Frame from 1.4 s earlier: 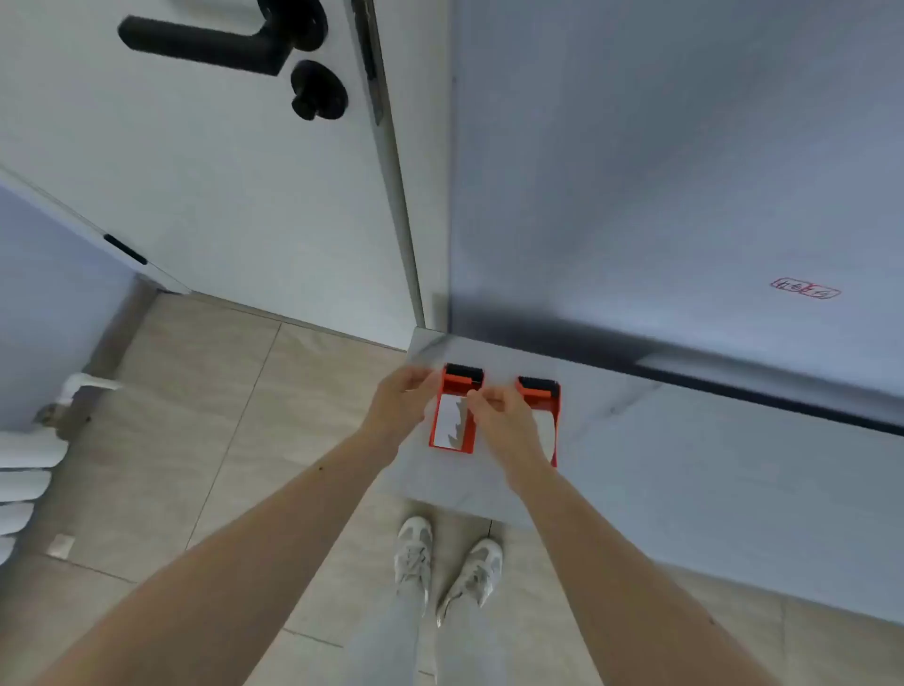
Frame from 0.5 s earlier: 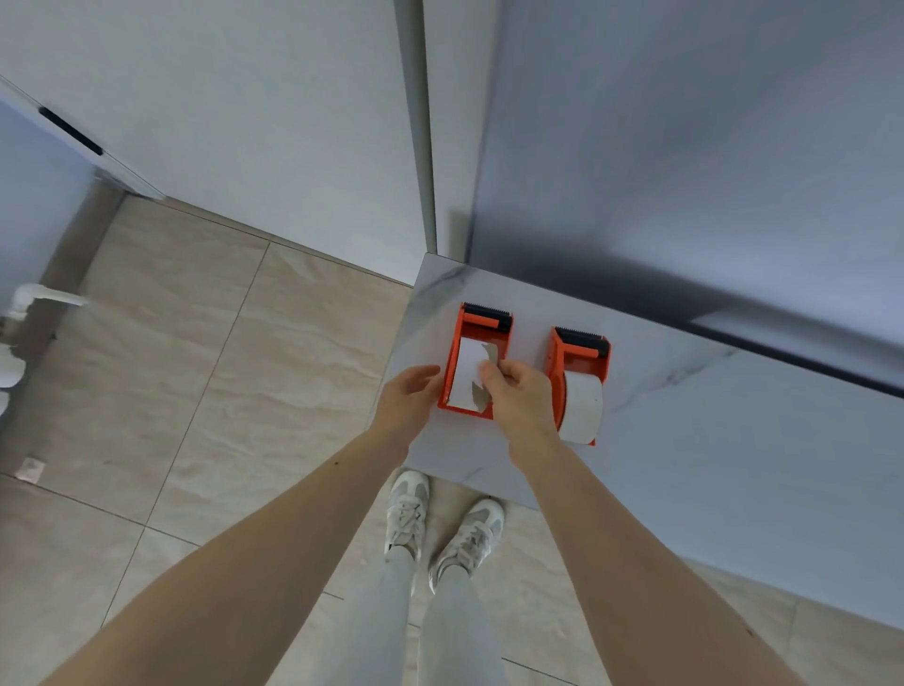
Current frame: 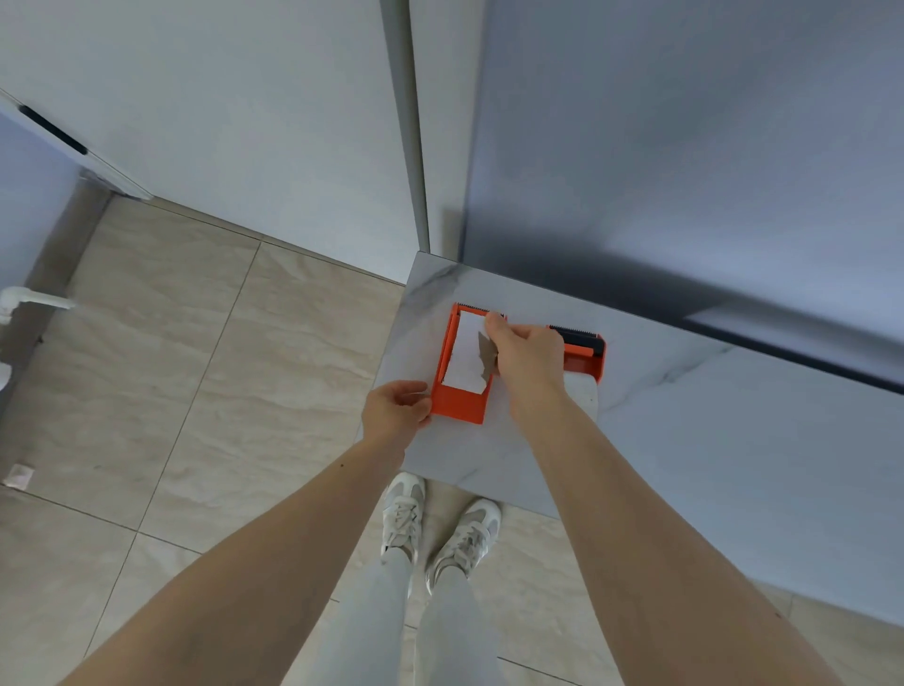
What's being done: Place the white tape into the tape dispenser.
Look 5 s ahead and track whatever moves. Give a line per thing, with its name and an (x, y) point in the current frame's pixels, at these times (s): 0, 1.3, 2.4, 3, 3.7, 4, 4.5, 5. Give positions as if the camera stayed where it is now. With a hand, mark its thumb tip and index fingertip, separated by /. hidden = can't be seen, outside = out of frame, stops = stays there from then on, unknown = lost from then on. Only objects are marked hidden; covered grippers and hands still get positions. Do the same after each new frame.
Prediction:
thin torn white tape roll: (470, 352) (571, 338) outside outside hidden hidden outside outside
orange tape dispenser: (465, 371) (481, 372) (485, 352) stops
left hand: (425, 402)/(425, 390) (505, 265)/(515, 279) outside outside outside outside outside outside
right hand: (492, 313)/(491, 346) (589, 313)/(572, 334) outside outside outside outside outside outside

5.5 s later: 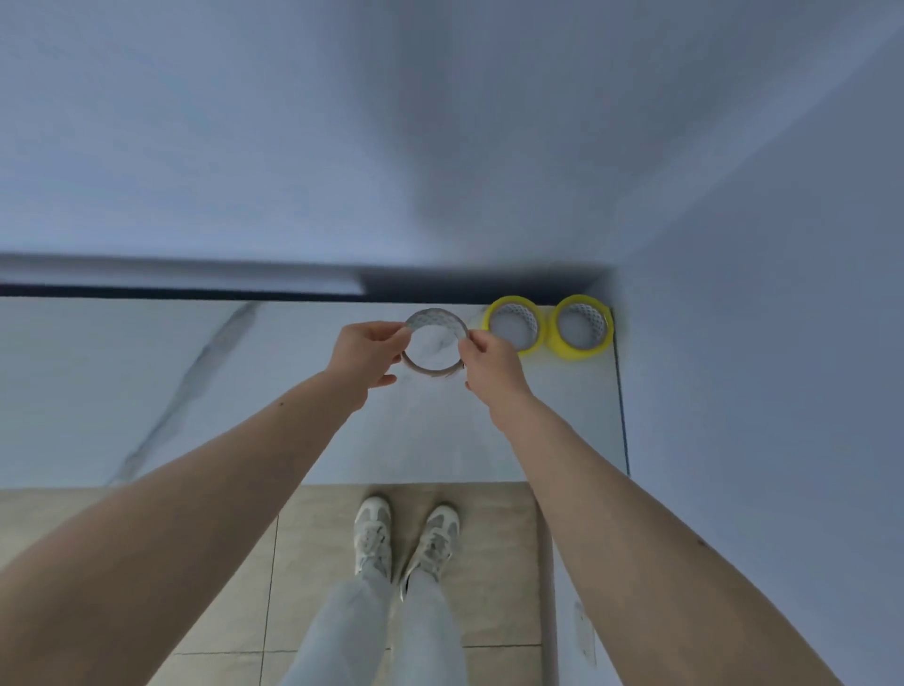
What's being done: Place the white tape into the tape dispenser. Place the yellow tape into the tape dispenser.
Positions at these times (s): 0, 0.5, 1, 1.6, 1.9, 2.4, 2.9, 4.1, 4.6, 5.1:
yellow tape roll: (513, 325) (513, 325) (513, 323) (496, 336) (458, 341) (340, 380) (120, 489) outside outside outside
left hand: (407, 328)/(408, 326) (406, 327)/(402, 324) (399, 333)/(396, 337) (397, 332)/(402, 339) (422, 320)/(439, 332) (308, 357)/(321, 363) (50, 466)/(87, 460) outside outside outside
right hand: (464, 342)/(455, 357) (448, 333)/(450, 330) (476, 350)/(492, 331) (492, 343)/(495, 337) (459, 348)/(464, 330) (333, 374)/(361, 307) (87, 435)/(65, 439) outside outside outside

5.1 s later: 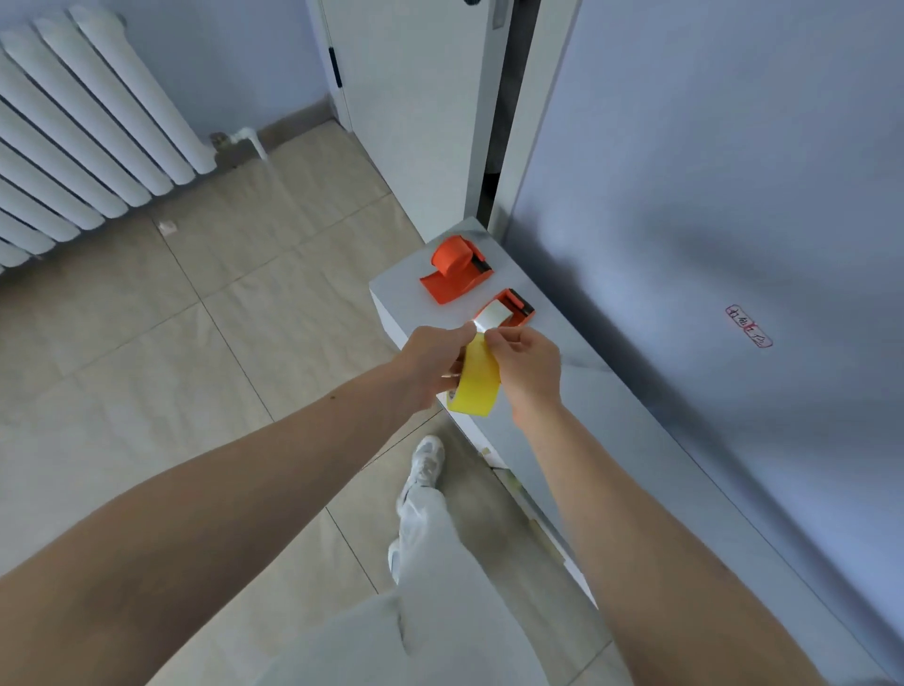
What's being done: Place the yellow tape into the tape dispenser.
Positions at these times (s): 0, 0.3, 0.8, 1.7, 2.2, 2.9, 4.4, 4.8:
yellow tape roll: (477, 376) (461, 291) (462, 260) (456, 267) (452, 262) (453, 269) (445, 262) (445, 264)
left hand: (474, 328)/(476, 347) (457, 246)/(459, 266) (438, 205)/(439, 221) (463, 228)/(473, 257) (458, 220)/(479, 256) (463, 241)/(476, 261) (453, 241)/(441, 256) (453, 241)/(445, 260)
right hand: (488, 334)/(486, 338) (476, 259)/(473, 264) (490, 240)/(487, 244) (483, 255)/(485, 254) (475, 254)/(476, 251) (458, 261)/(482, 264) (478, 266)/(473, 269) (476, 273)/(474, 263)

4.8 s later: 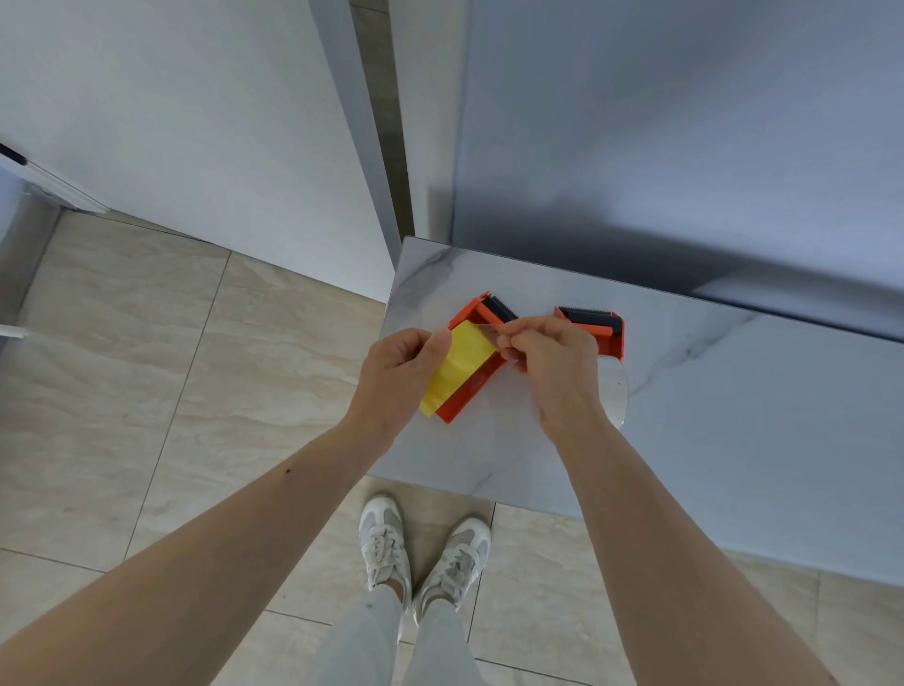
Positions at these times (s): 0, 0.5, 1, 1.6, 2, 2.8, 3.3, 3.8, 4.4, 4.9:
yellow tape roll: (455, 365) (448, 374) (436, 376) (421, 374) (406, 387) (402, 353) (422, 355) (373, 407) (375, 399) (407, 308)
orange tape dispenser: (468, 355) (463, 363) (452, 366) (455, 370) (445, 385) (456, 340) (469, 343) (438, 397) (448, 393) (458, 295)
strip of clear tape: hidden hidden hidden hidden hidden hidden hidden (569, 260) (627, 285) hidden
left hand: (444, 323)/(446, 356) (438, 337)/(429, 365) (439, 332)/(424, 352) (447, 404)/(416, 356) (439, 406)/(404, 377) (405, 315)/(392, 311) (451, 316)/(418, 312) (397, 454)/(376, 375) (376, 403)/(374, 366) (403, 267)/(395, 271)
right hand: (514, 340)/(504, 331) (494, 359)/(524, 345) (505, 358)/(509, 360) (526, 327)/(528, 328) (560, 305)/(548, 312) (528, 341)/(521, 326) (497, 360)/(500, 348) (614, 259)/(579, 233) (688, 296)/(668, 269) (499, 399)/(481, 372)

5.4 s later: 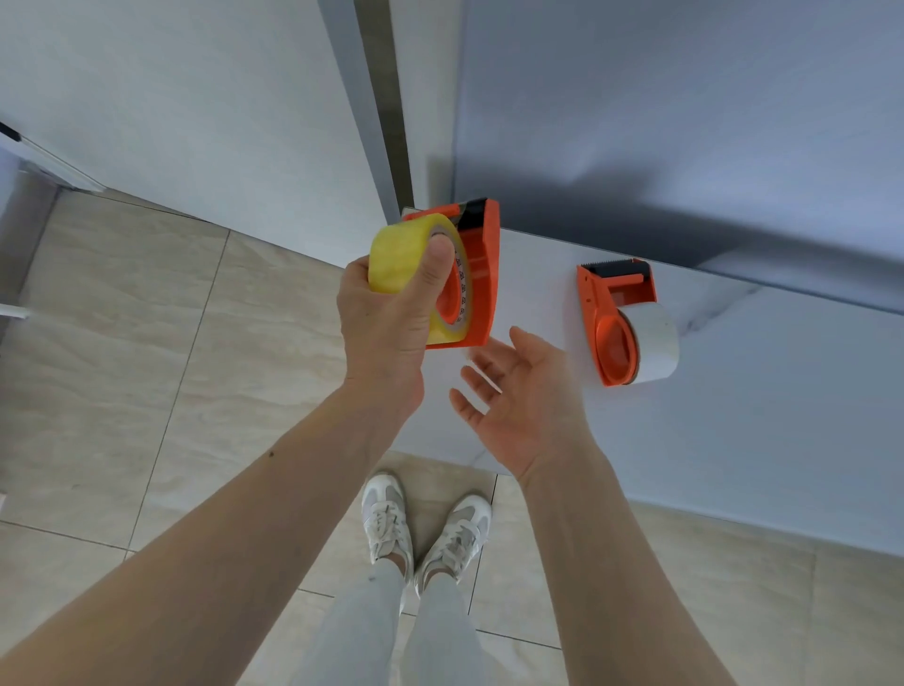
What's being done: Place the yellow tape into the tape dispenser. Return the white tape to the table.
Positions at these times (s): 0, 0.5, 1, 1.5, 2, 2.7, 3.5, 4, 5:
yellow tape roll: (420, 277) (466, 333) (471, 344) (465, 352) (480, 354) stops
orange tape dispenser: (456, 270) (468, 324) (473, 331) (470, 334) (484, 336) stops
orange tape dispenser: (617, 320) (617, 320) (617, 320) (617, 320) (617, 320) (632, 341) (599, 357) (613, 360) (645, 370)
white tape roll: (648, 342) (648, 342) (648, 342) (648, 342) (648, 342) (682, 369) (701, 344) (693, 349) (855, 400)
left hand: (439, 232)/(402, 243) (480, 322)/(458, 315) (482, 343)/(458, 328) (476, 358)/(454, 338) (467, 319)/(438, 294) (578, 328)/(588, 350) (549, 405)/(548, 398) (598, 312)/(612, 337) (684, 284)/(608, 255)
right hand: (499, 337)/(467, 335) (502, 368)/(453, 369) (503, 371)/(459, 369) (510, 366)/(449, 381) (570, 361)/(534, 376) (648, 344)/(643, 371) (673, 284)/(661, 314) (658, 293)/(642, 325) (769, 329)/(744, 352)

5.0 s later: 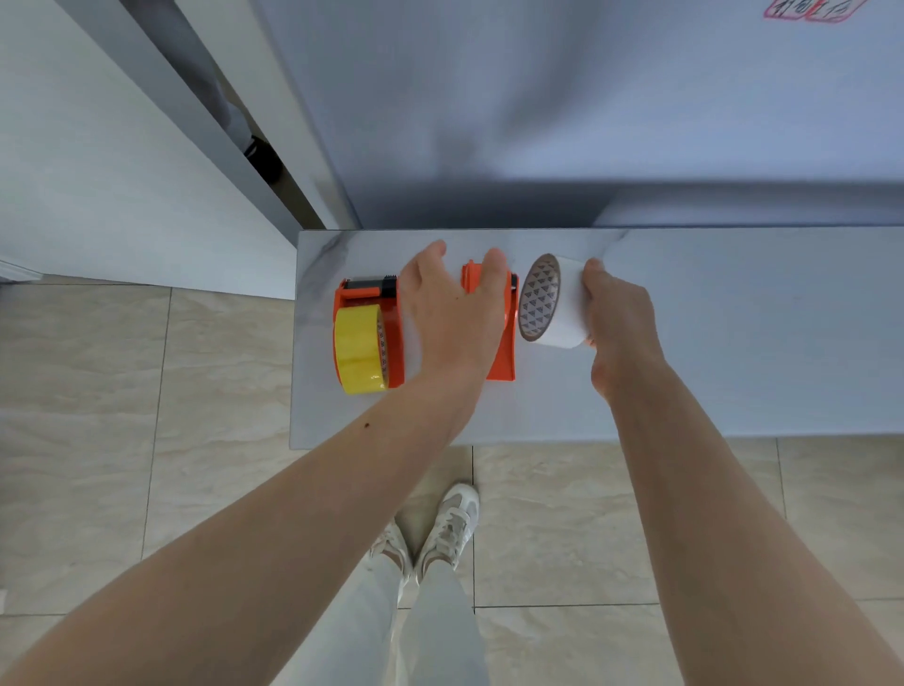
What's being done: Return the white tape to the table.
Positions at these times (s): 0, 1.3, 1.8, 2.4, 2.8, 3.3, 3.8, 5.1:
orange tape dispenser: (497, 322) (521, 301) (521, 301) hidden hidden hidden hidden hidden
white tape roll: (555, 301) outside outside outside outside outside outside outside
left hand: (492, 244)/(443, 234) outside outside outside outside outside outside outside
right hand: (587, 265)/(570, 288) outside unknown

